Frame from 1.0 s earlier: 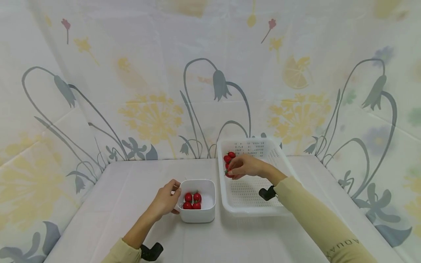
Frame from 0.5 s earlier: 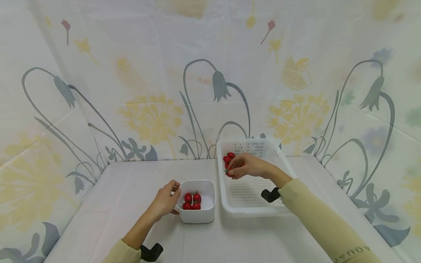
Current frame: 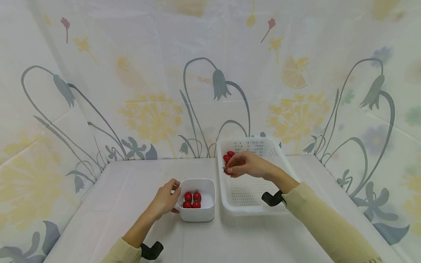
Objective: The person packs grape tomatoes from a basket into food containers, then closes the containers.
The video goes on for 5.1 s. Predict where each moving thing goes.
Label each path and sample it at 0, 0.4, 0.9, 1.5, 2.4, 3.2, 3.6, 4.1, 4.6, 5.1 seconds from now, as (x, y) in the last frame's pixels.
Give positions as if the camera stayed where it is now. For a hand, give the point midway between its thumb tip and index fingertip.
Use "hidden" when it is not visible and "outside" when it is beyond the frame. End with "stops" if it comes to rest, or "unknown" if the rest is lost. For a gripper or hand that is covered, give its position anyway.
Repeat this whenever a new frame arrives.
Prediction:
red grape tomato: (228, 171) (222, 174) (212, 180) (203, 186) (194, 188) (191, 191) hidden hidden hidden (208, 203)
right hand: (230, 170) (223, 173) (214, 179) (204, 183) (195, 187) (190, 191) (189, 194) (188, 196) (190, 196) (199, 186)

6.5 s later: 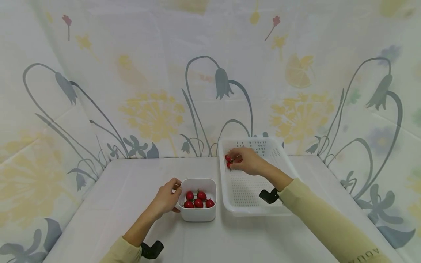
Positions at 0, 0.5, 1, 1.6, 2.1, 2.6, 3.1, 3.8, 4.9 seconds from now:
red grape tomato: (233, 154) (233, 154) (233, 154) (232, 154) (231, 156) (228, 159) (228, 160) (228, 164) (217, 178)
right hand: (230, 162) (236, 157) (234, 157) (232, 158) (230, 160) (230, 158) (230, 160) (230, 164) (219, 178)

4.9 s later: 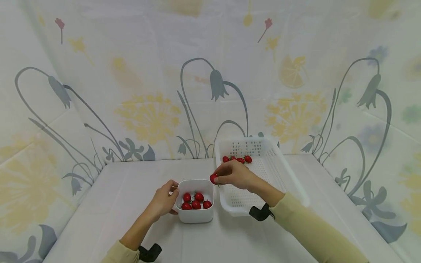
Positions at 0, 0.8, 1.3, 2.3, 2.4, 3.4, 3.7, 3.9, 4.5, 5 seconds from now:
red grape tomato: (214, 178) (199, 187) (193, 190) (191, 194) (192, 194) (201, 195) stops
right hand: (216, 178) (200, 186) (193, 189) (191, 194) (192, 194) (194, 196) (198, 193) (201, 192) (223, 174) (232, 166)

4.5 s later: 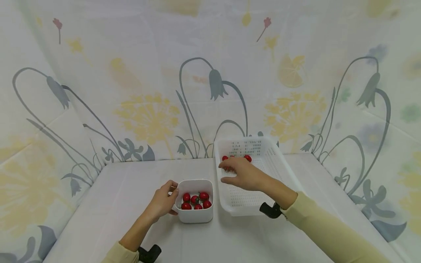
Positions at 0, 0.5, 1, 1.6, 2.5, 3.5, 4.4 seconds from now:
right hand: (222, 174) (232, 165) (241, 157) (245, 157) (248, 164) stops

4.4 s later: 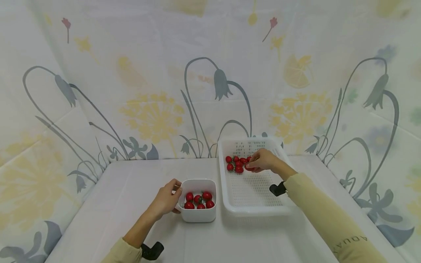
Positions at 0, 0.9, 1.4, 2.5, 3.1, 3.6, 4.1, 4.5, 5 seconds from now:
red grape tomato: (249, 167) (248, 167) (247, 168) (225, 179) (208, 186) (198, 194) (191, 195) stops
right hand: (249, 166) (248, 165) (246, 166) (227, 179) (211, 186) (200, 193) (192, 195) stops

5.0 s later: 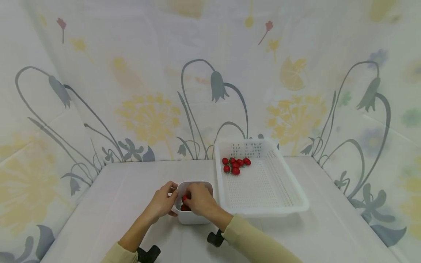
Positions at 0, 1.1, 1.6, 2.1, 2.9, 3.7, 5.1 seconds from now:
right hand: (188, 199) (195, 188) (216, 175) (230, 161) (240, 161) (238, 170) (238, 169)

